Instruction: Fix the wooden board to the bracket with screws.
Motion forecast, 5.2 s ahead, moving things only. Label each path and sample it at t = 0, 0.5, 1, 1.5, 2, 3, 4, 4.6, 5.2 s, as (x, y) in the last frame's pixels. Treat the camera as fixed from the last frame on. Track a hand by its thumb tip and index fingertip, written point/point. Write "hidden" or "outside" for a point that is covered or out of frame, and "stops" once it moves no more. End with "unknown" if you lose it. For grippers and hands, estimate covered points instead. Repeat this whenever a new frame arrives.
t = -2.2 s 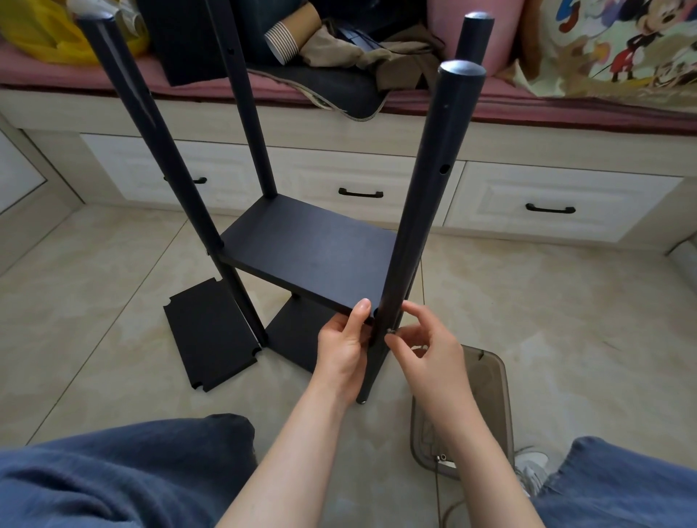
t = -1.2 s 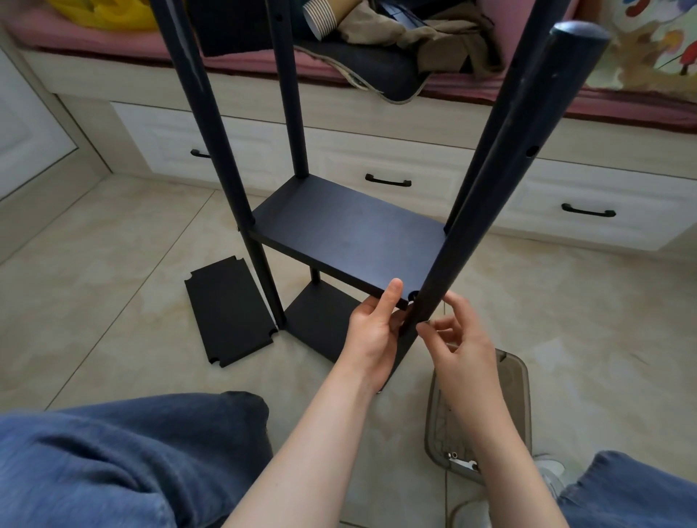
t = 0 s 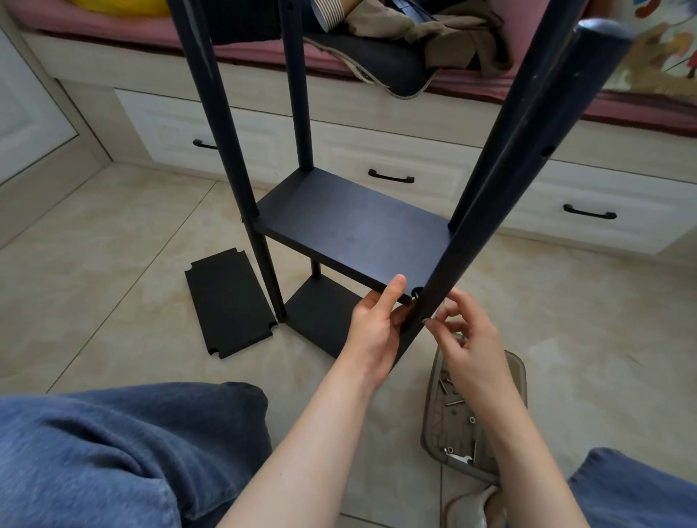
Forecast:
black four-post shelf rack: (354, 233) (351, 234) (350, 231) (354, 229) (362, 224) (362, 224) (373, 231) (381, 229) (379, 229)
left hand: (404, 280)/(412, 285) (405, 287)/(414, 294) (406, 284)/(414, 287) (403, 292)/(345, 269) (423, 315)/(421, 285) (418, 311)/(431, 275) (420, 314)/(431, 275) (425, 312)/(434, 271) (426, 312)/(434, 273)
right hand: (427, 319)/(426, 290) (426, 317)/(426, 288) (423, 309)/(433, 284) (422, 310)/(434, 274) (423, 308)/(432, 277) (432, 271)/(429, 271) (459, 426)/(459, 424) (477, 430)/(478, 420) (448, 393)/(444, 392)

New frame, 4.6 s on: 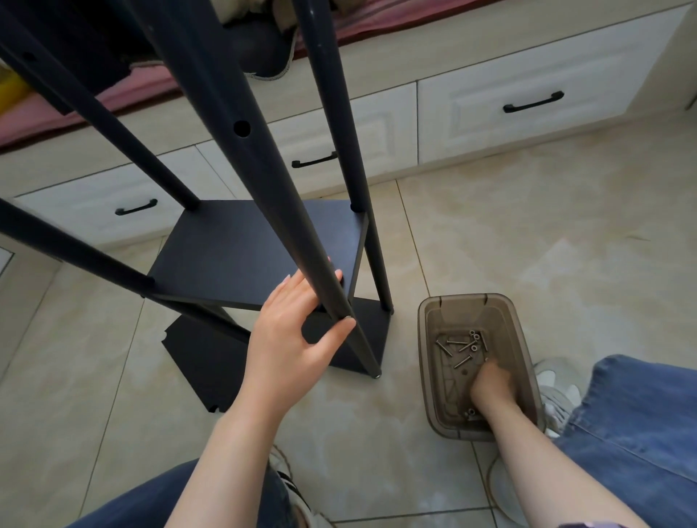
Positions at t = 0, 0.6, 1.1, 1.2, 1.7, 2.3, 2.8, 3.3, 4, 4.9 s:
black four-post shelf rack: (261, 253) (259, 254) (257, 253) (258, 252) (256, 248) (212, 229) (140, 215) (119, 256) (169, 318) (173, 334)
silver screw: hidden hidden hidden hidden hidden hidden hidden hidden (175, 340) (188, 361)
left hand: (350, 317)/(342, 269) (350, 317)/(344, 270) (357, 316)/(349, 253) (359, 316)/(351, 252) (349, 312)/(344, 252) (290, 262)/(286, 212) (173, 225)/(171, 197) (114, 253)/(114, 225) (174, 341)/(178, 321) (186, 362)/(202, 384)
right hand: (492, 382)/(492, 370) (450, 358)/(446, 357) (422, 304)/(419, 297) (411, 295)/(405, 288) (363, 297)/(356, 307) (312, 263)/(311, 275) (232, 227)/(233, 238) (205, 219)/(214, 227) (222, 279)/(229, 281) (221, 304)/(230, 306)

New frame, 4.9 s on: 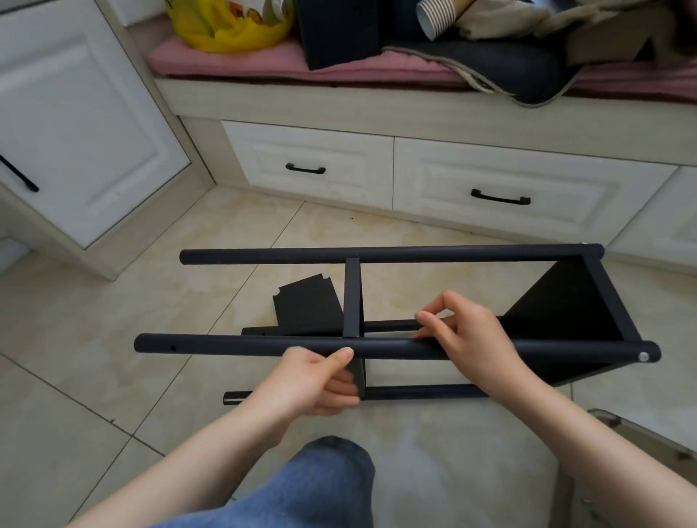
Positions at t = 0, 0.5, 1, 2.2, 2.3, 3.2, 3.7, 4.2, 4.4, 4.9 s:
black four-post shelf rack: (353, 318) (360, 326) (354, 344) stops
left hand: (352, 351)/(353, 380) (355, 363)/(376, 298) (349, 401)/(359, 339) (352, 398)/(362, 331) (353, 399)/(361, 331) (353, 401)/(363, 336) stops
right hand: (416, 314)/(423, 321) (416, 327)/(423, 333) (407, 358)/(419, 368) (350, 367)/(351, 373) (350, 370)/(348, 376) (351, 378)/(349, 378) (350, 380)/(349, 383) stops

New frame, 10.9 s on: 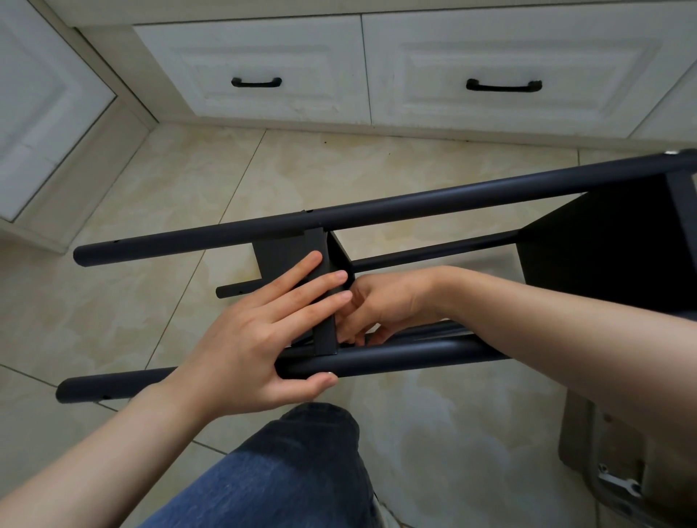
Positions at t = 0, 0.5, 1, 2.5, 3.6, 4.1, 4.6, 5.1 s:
black four-post shelf rack: (327, 300) (329, 295) (332, 297) (344, 276) (337, 100) (382, 48) (540, 140) (677, 115)
silver screw: hidden (329, 367) (330, 367) (349, 318) (355, 104) (393, 141) (423, 316) (458, 321)
left hand: (338, 368)/(345, 289) (337, 363)/(341, 282) (302, 348)/(333, 307) (273, 312)/(258, 303) outside outside (559, 115)/outside (551, 168)/(640, 14)
right hand: (335, 338)/(333, 346) (344, 333)/(348, 342) (376, 355)/(365, 340) (457, 301)/(420, 303) (455, 159)/(418, 124) (467, 168)/(458, 157) outside outside

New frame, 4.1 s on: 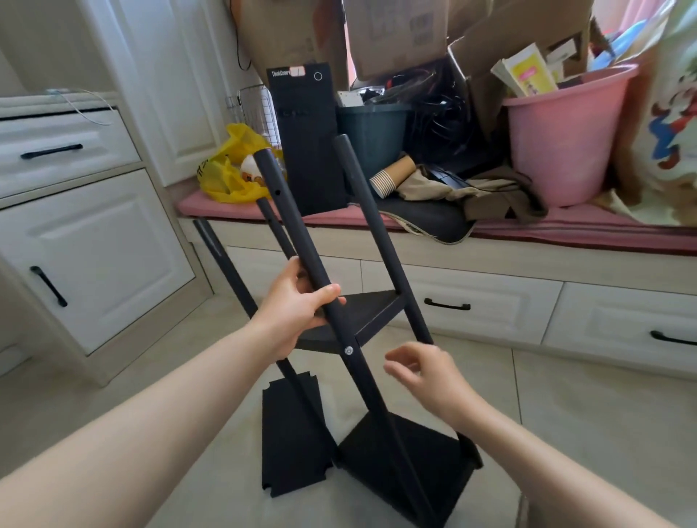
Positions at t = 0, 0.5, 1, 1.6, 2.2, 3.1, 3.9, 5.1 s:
black four-post shelf rack: (346, 321) (389, 359) (419, 358) (406, 367) (409, 376) (405, 370) (406, 372) (409, 375)
silver screw: (348, 351) (351, 421) (361, 421) hidden hidden hidden hidden hidden
left hand: (339, 285)/(325, 263) (375, 357)/(372, 327) (383, 369)/(388, 340) (347, 379)/(353, 355) (365, 444)/(348, 468) (458, 468)/(428, 387) (460, 454)/(425, 405) (461, 453)/(424, 407)
right hand: (384, 362)/(383, 356) (447, 322)/(451, 306) (487, 357)/(488, 349) (457, 380)/(458, 375) (457, 394)/(457, 383) (456, 399)/(456, 388) outside outside

